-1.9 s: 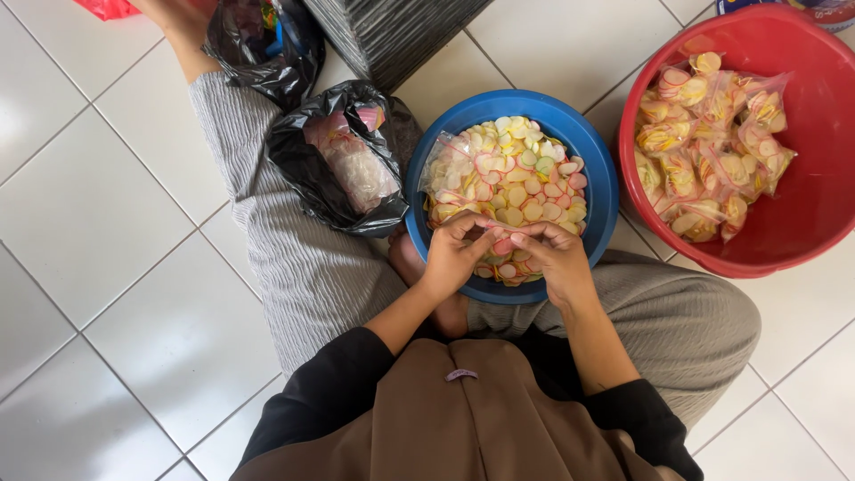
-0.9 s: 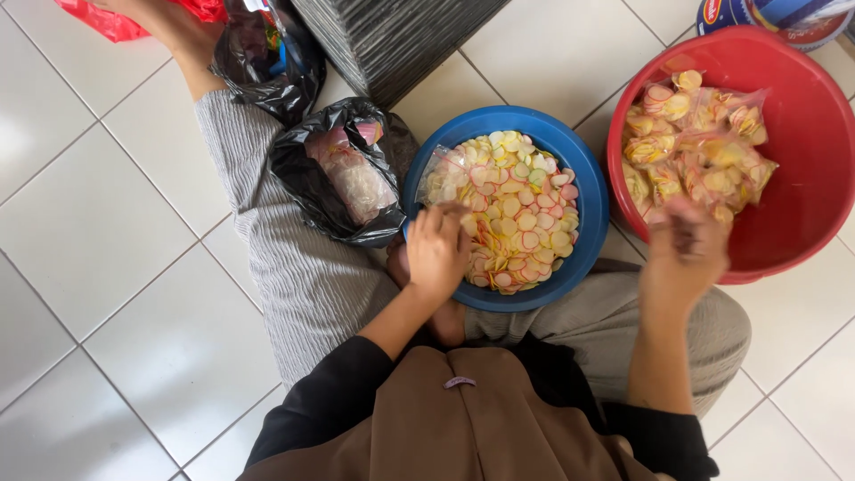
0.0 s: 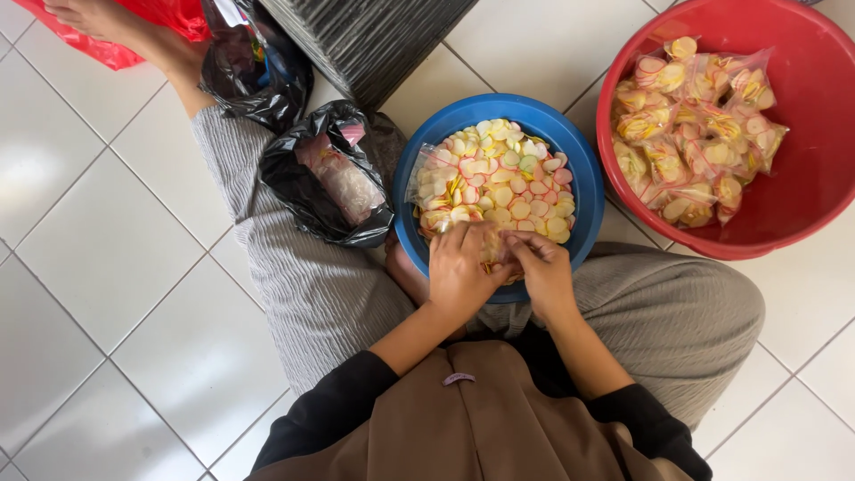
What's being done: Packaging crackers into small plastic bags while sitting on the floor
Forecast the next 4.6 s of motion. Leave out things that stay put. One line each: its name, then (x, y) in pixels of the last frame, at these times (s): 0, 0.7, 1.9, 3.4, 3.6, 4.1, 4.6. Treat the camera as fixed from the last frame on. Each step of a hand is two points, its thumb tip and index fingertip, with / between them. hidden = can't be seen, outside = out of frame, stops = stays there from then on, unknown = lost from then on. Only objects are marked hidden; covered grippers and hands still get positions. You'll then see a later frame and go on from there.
small clear zip bag for crackers: (494, 251) (489, 250) (469, 231) stops
small stack of round crackers: hidden hidden hidden hidden hidden (519, 230) (491, 228)
left hand: (499, 265)/(489, 234) (502, 256)/(498, 227) (489, 242)/(464, 209) (491, 250)/(469, 219) (494, 249)/(467, 213) (488, 244)/(462, 217) (491, 251)/(474, 218)
right hand: (512, 237)/(501, 235) (491, 251)/(495, 242) (513, 214)/(525, 203) (511, 222)/(506, 209) (512, 249)/(532, 217) (510, 233)/(511, 221) (496, 225)/(496, 215)

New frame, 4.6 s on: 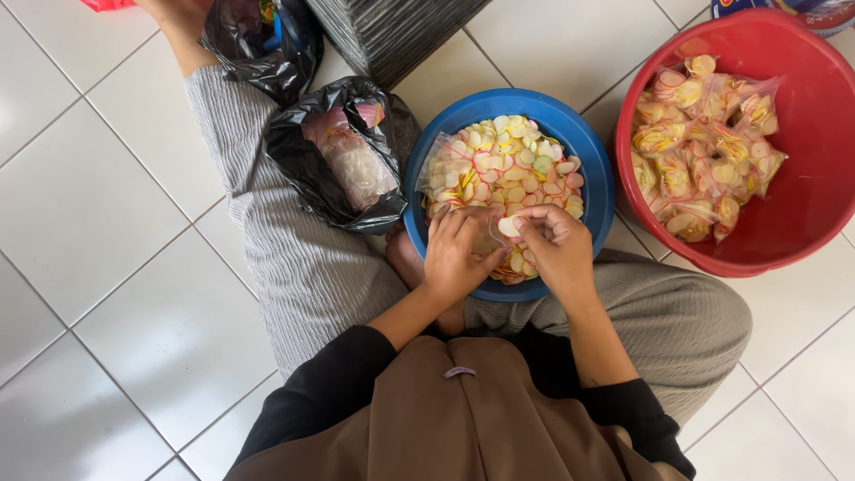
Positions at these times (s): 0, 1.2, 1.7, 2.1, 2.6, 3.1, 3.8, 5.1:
left hand: (506, 248)/(494, 214) (505, 248)/(491, 211) (504, 252)/(498, 213) (505, 253)/(499, 211) (507, 251)/(498, 214) (507, 252)/(497, 213) (511, 244)/(478, 231) (503, 247)/(496, 213)
right hand: (516, 222)/(517, 213) (537, 217)/(541, 212) (539, 212)/(545, 206) (531, 218)/(536, 209) (519, 228)/(520, 220) (531, 223)/(524, 208) (506, 254)/(506, 246) (516, 228)/(513, 214)

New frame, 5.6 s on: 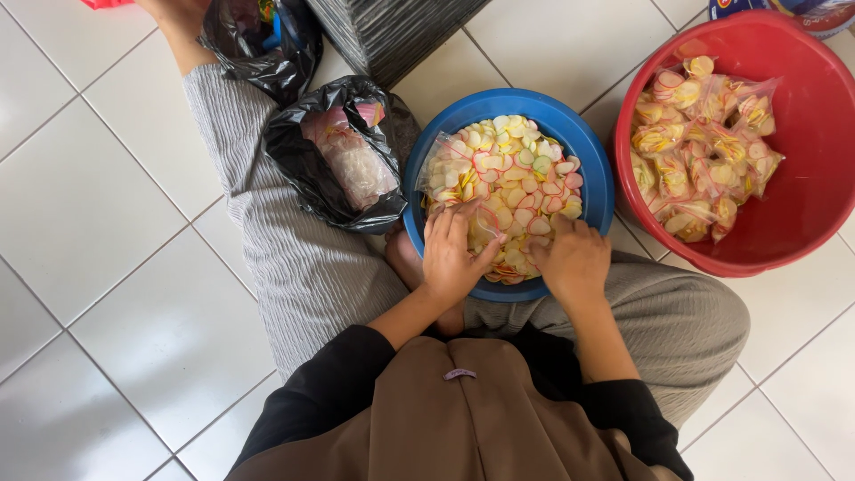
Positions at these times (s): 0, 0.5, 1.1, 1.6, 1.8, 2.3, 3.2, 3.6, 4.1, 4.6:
small clear zip bag for crackers: (484, 228) (489, 228) (494, 236) (496, 236) (496, 235) (478, 231) (498, 237) (501, 238) (499, 239) (494, 235)
left hand: (504, 237)/(481, 203) (509, 243)/(488, 204) (509, 248)/(502, 214) (507, 249)/(501, 212) (507, 247)/(497, 217) (501, 237)/(477, 209) (509, 251)/(505, 216) (507, 251)/(504, 213) (508, 252)/(503, 215) (512, 245)/(497, 211)
right hand: (538, 242)/(556, 222) (520, 233)/(516, 222) (530, 217)/(533, 204) (520, 229)/(510, 210) (516, 230)/(509, 211) (502, 260)/(508, 234) (511, 230)/(521, 215) (524, 228)/(516, 218) (529, 224)/(521, 193) (512, 257)/(514, 236)

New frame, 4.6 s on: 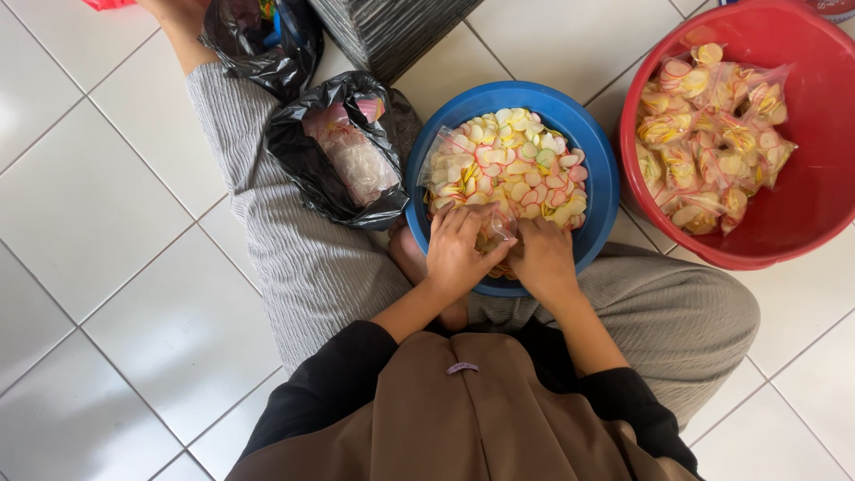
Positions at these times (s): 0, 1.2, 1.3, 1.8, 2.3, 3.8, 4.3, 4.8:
small clear zip bag for crackers: (494, 230) (492, 228) (493, 228) (494, 229) (494, 230) (520, 219) (503, 241) (503, 244)
left hand: (512, 240)/(497, 206) (509, 241)/(496, 206) (510, 240)/(497, 205) (511, 241)/(498, 207) (509, 243)/(498, 208) (502, 235)/(481, 195) (493, 223)/(486, 225) (491, 227)/(495, 226)
right hand: (514, 252)/(516, 230) (508, 257)/(512, 240) (514, 246)/(512, 235) (510, 258)/(514, 248) (536, 208)/(538, 206) (546, 202)/(547, 203) (502, 232)/(505, 224) (511, 228)/(519, 227)

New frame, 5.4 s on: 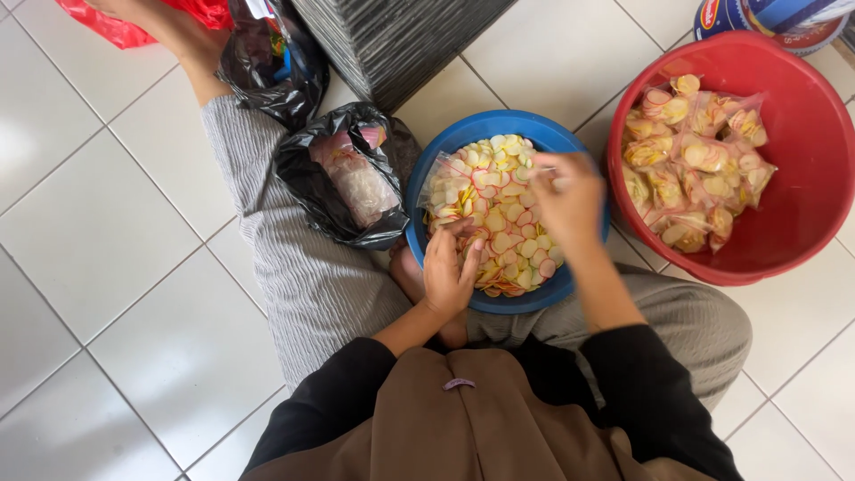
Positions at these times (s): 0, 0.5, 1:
empty clear plastic bag: (446, 182) (453, 172) (456, 167)
right hand: (527, 179)/(530, 165) (468, 178)/(469, 170) (470, 175)/(477, 162)

